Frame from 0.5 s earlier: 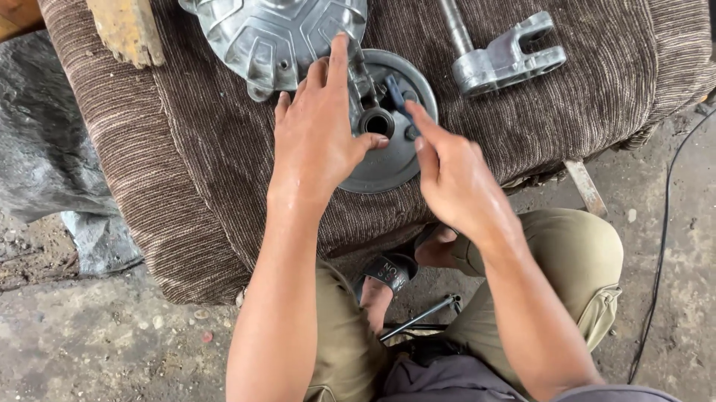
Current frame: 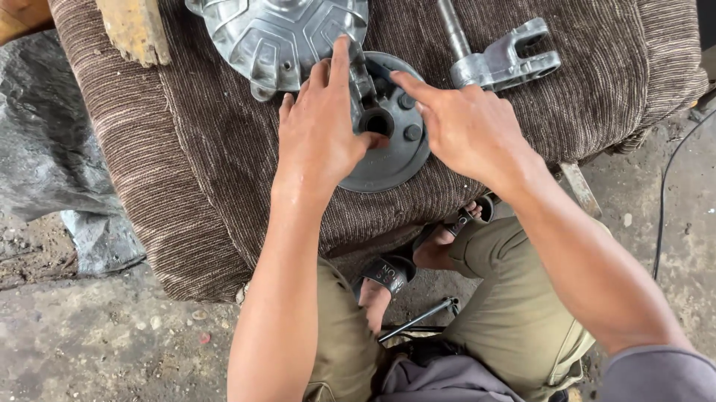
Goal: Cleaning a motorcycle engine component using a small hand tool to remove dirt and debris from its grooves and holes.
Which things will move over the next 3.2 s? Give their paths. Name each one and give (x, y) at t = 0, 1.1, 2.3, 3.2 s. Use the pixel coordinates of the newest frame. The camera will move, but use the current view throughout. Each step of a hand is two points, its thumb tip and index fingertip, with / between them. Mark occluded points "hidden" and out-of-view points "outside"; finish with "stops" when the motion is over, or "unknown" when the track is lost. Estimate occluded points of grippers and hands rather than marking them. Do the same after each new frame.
small blue-handled brush: hidden (395, 66) (298, 142) (319, 106)
left hand: (380, 140)/(338, 37) (412, 85)/(411, 83) (305, 135)/(312, 137) (312, 117)/(309, 136)
right hand: (431, 107)/(402, 72) (417, 124)/(408, 50) (461, 91)/(470, 28) (449, 98)/(452, 43)

